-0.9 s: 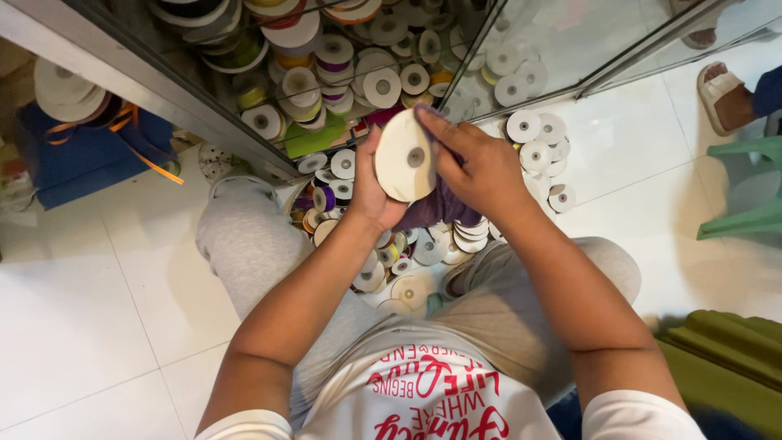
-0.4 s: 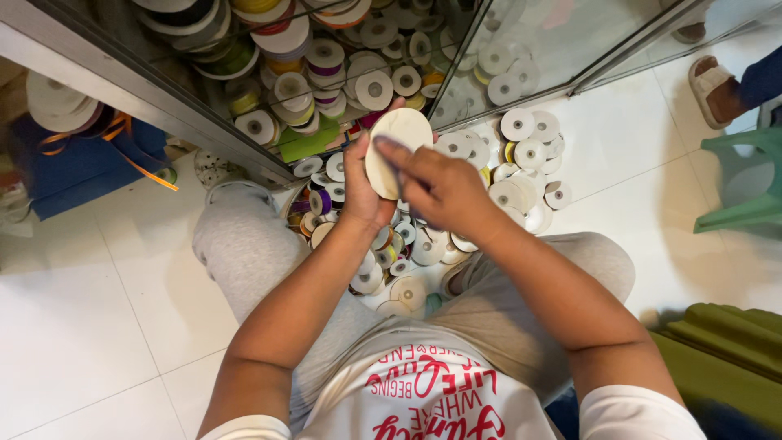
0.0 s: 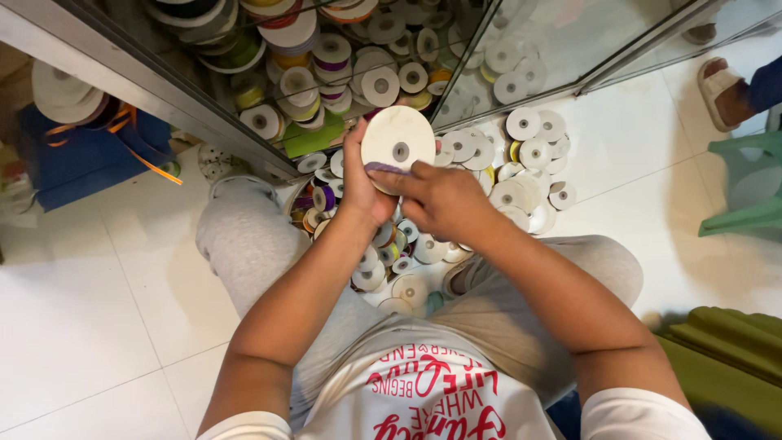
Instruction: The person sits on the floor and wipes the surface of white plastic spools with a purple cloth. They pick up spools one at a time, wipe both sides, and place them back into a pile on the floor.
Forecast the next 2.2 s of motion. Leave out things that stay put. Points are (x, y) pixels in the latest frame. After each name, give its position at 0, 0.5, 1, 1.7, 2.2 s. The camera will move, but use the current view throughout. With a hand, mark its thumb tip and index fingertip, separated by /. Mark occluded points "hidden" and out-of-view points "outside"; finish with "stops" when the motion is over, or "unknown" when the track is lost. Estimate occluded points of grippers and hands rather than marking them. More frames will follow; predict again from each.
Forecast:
large white ribbon spool: (398, 149) (408, 156) (391, 139) (361, 122) (383, 133)
purple cloth: (389, 170) (431, 213) (392, 176) (429, 194) (409, 133)
left hand: (366, 112)/(411, 117) (376, 126)/(416, 130) (358, 105)/(408, 105) (312, 101)/(355, 81) (342, 111)/(385, 92)
right hand: (405, 200)/(383, 179) (416, 178)/(390, 147) (410, 201)/(382, 186) (431, 176)/(403, 145) (428, 171)/(399, 139)

